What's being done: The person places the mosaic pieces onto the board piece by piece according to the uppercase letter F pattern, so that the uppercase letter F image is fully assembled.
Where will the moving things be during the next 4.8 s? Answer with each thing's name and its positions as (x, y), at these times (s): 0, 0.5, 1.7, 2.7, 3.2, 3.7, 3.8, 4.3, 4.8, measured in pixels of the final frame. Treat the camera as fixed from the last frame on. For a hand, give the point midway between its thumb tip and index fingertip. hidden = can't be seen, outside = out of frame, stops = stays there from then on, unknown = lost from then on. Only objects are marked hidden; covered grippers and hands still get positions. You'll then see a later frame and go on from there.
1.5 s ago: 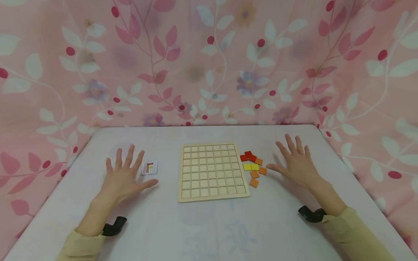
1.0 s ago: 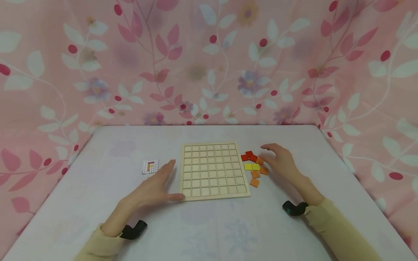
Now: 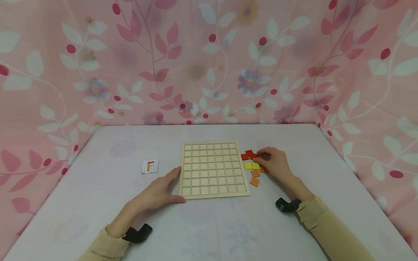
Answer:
red square tile: (253, 157) (252, 156) (232, 152) (219, 151) stops
right hand: (255, 157) (254, 158) (233, 153) (219, 151) stops

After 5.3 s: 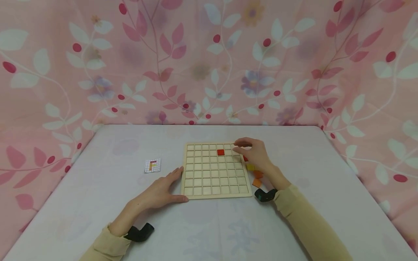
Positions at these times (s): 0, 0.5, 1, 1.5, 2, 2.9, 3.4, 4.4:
red square tile: (254, 154) (254, 154) (254, 154) (252, 153) (253, 154) (253, 153) (253, 152) (227, 144)
right hand: (233, 146) (250, 145) (253, 152) (253, 152) (254, 153) (254, 153) (254, 151) (228, 144)

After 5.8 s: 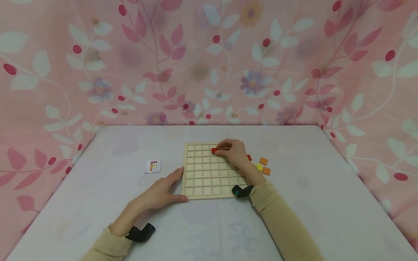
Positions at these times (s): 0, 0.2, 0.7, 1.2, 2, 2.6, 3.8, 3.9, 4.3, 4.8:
right hand: (215, 150) (214, 150) (214, 151) (213, 152) (213, 152) (228, 145) (248, 156) stops

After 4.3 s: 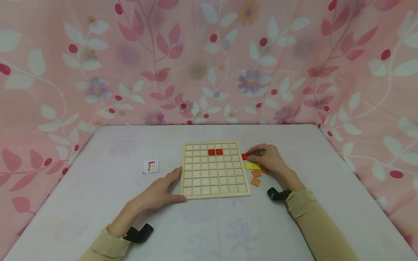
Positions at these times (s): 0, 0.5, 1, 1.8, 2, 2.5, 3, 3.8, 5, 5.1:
red square tile: (245, 157) (245, 156) (245, 156) (243, 153) (239, 150) (222, 147) (211, 147) (204, 151) stops
right hand: (246, 156) (247, 156) (247, 156) (245, 152) (241, 150) (224, 146) (212, 147) (204, 150) stops

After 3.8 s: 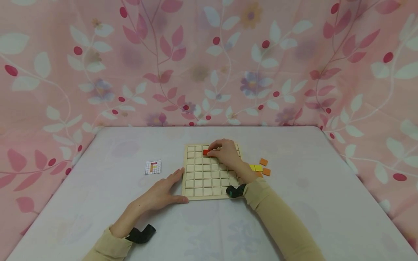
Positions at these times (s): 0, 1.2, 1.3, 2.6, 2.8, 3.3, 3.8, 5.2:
right hand: (206, 152) (206, 153) (206, 153) (213, 149) (224, 150) (253, 155) (263, 158) (266, 160)

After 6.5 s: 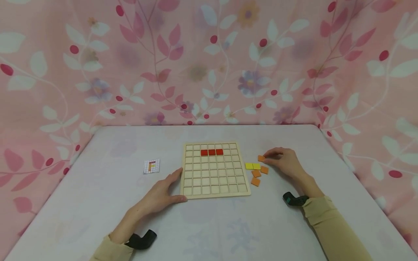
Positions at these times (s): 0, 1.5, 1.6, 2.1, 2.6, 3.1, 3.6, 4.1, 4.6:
orange square tile: (261, 158) (228, 152) (223, 152) (208, 154) (204, 157) stops
right hand: (263, 159) (230, 152) (224, 152) (208, 154) (205, 157) (205, 159) (205, 159) (205, 159) (210, 154)

